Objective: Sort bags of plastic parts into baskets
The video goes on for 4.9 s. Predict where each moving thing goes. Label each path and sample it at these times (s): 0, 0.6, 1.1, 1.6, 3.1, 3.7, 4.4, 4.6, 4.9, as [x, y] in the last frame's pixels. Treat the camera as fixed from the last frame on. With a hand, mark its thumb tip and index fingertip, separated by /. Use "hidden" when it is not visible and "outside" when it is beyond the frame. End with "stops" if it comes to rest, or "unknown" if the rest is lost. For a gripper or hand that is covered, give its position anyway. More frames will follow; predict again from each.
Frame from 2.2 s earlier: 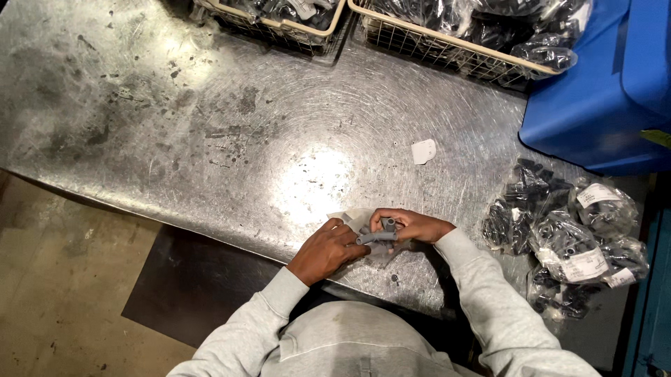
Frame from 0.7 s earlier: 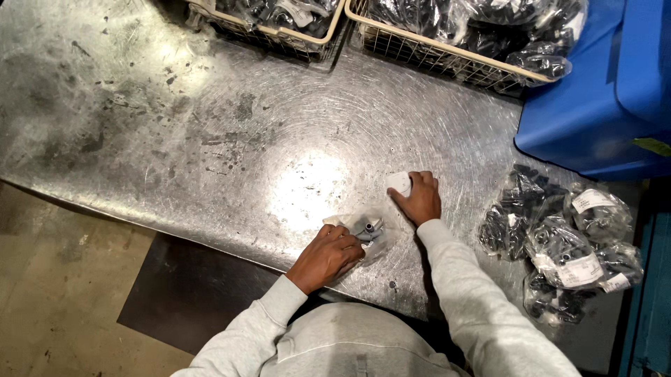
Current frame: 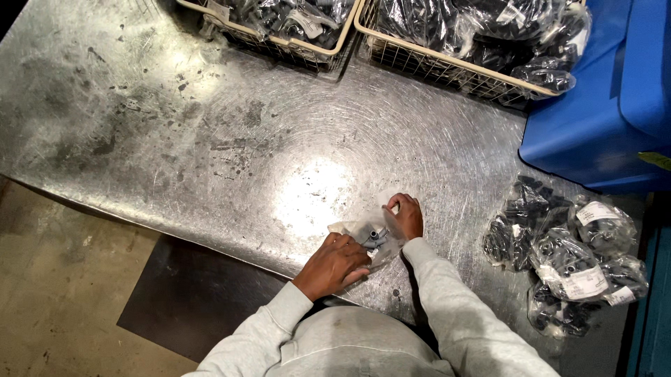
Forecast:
small clear bag of gray fittings: [369, 242] [365, 241] [363, 252] [369, 251] [369, 250] [372, 243] [382, 242] [376, 238] [380, 221]
white paper label: [392, 205] [380, 203] [370, 231] [377, 225] [370, 236] hidden hidden hidden hidden
left hand: [369, 273]/[366, 263] [370, 262]/[367, 256] [371, 229]/[367, 217] [372, 225]/[368, 219] [356, 234]/[357, 224] [365, 228]/[369, 221] [373, 251]/[373, 214] [383, 232]/[383, 221] [386, 228]/[384, 194]
right hand: [381, 209]/[390, 207] [370, 212]/[381, 201] [381, 243]/[379, 247] [401, 221]/[383, 211] [378, 236]/[374, 229] [360, 251]/[366, 249] [404, 255]/[422, 233] [376, 254]/[382, 232] [382, 219]/[393, 202]

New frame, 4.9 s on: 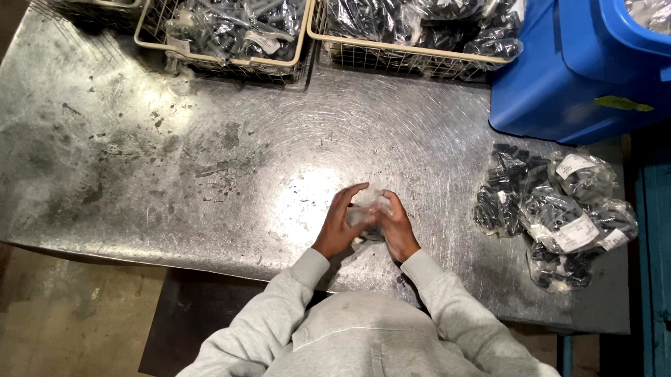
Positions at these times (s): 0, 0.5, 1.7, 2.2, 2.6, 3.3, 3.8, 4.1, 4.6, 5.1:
small clear bag of gray fittings: [368, 213] [354, 217] [311, 203] [247, 87] [268, 42] [260, 39] stops
large clear bag of black fittings: [505, 188] [505, 188] [505, 188] [505, 188] [505, 188] [505, 188] [504, 185] [476, 219] [408, 243] [351, 205]
left hand: [375, 218]/[367, 185] [362, 219]/[356, 200] [301, 206]/[290, 178] [261, 103]/[245, 89] [263, 78]/[260, 53] [386, 175]/[391, 171] [431, 208]/[435, 205] [415, 188]/[417, 185] [342, 216]/[377, 220] [307, 174]/[324, 178]
right hand: [371, 211]/[378, 192] [362, 192]/[359, 192] [335, 152]/[338, 154] [276, 108]/[279, 85] [298, 52]/[281, 33] [427, 210]/[434, 197] [471, 217]/[483, 209] [516, 219]/[506, 207] [461, 206]/[433, 201] [406, 189]/[382, 186]

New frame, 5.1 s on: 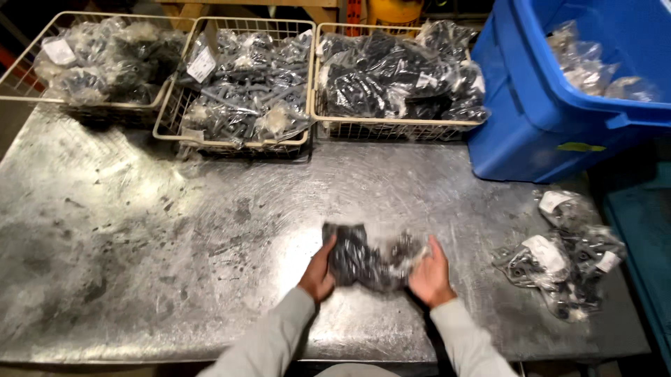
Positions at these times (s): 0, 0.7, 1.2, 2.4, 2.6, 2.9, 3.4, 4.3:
large clear bag of black fittings: [373, 260] [395, 66] stops
labeled bag of dark gray tee fittings: [533, 261] [533, 261] [537, 260] [431, 267] [408, 258] [367, 253] [323, 245] [282, 237]
labeled bag of gray tee fittings: [564, 208] [564, 208] [564, 208] [521, 214] [473, 227] [481, 253] [419, 251] [392, 296]
left hand: [337, 234]/[351, 235] [397, 138]/[395, 139] [424, 263]/[424, 263] [396, 264]/[419, 263] [373, 261]/[395, 254] [335, 258]/[364, 244] [297, 253]/[318, 241] [248, 240]/[274, 242]
right hand: [430, 236]/[406, 236] [492, 209]/[488, 203] [517, 269]/[528, 259] [535, 227]/[534, 229] [509, 236]/[515, 236] [533, 241]/[505, 226] [468, 221]/[430, 202] [419, 270]/[375, 252]

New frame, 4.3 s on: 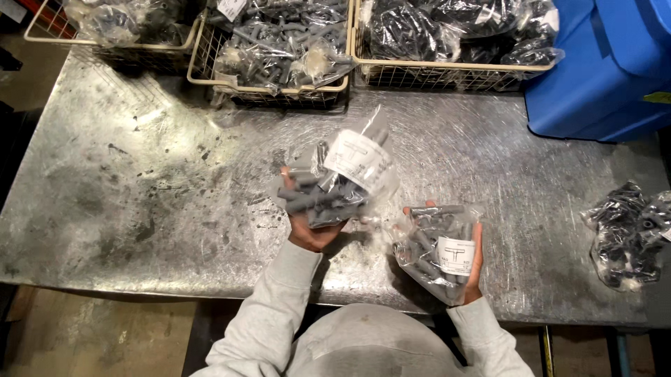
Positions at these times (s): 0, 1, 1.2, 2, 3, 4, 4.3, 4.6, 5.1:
labeled bag of dark gray tee fittings: [340, 180] [285, 234] [287, 231] [258, 22] stops
labeled bag of gray tee fittings: [439, 249] [370, 14] outside [325, 6] stops
labeled bag of black fittings: [622, 239] [622, 239] [622, 239] [622, 239] [590, 225] [448, 251] [439, 200] outside outside
left hand: [305, 181]/[331, 185] [261, 248]/[281, 229] [257, 247]/[280, 227] [260, 100]/[287, 86] [466, 231]/[477, 240] [425, 213]/[433, 213] [404, 164]/[413, 160] outside [433, 166]/[439, 164]
right hand: [480, 222]/[431, 202] [420, 17]/[361, 4] [405, 47]/[358, 60] [500, 256]/[459, 246] [555, 247]/[558, 243] [497, 271]/[480, 260] [525, 181]/[500, 178] outside [569, 226]/[588, 222]

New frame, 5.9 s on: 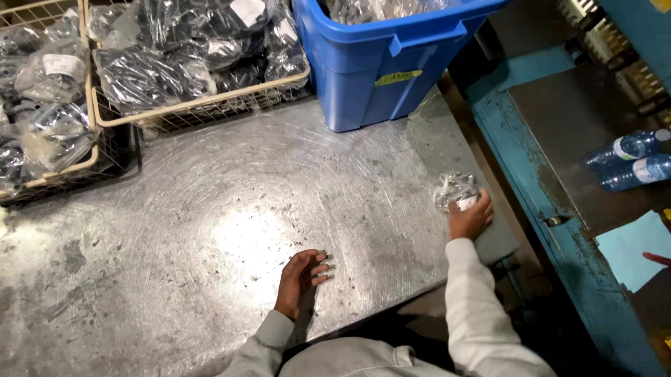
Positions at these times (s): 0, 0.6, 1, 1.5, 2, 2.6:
small labeled bag of gray fittings: [457, 194] [325, 241] [268, 272] [135, 328] [33, 376] outside
left hand: [307, 255]/[317, 253] [322, 248]/[316, 232] [279, 260]/[279, 239] [200, 286]/[200, 267] [139, 314]/[147, 298] outside
right hand: [450, 203]/[475, 190] [338, 264]/[341, 249] [326, 244]/[323, 226] [250, 258]/[249, 251] [197, 281]/[198, 274] outside

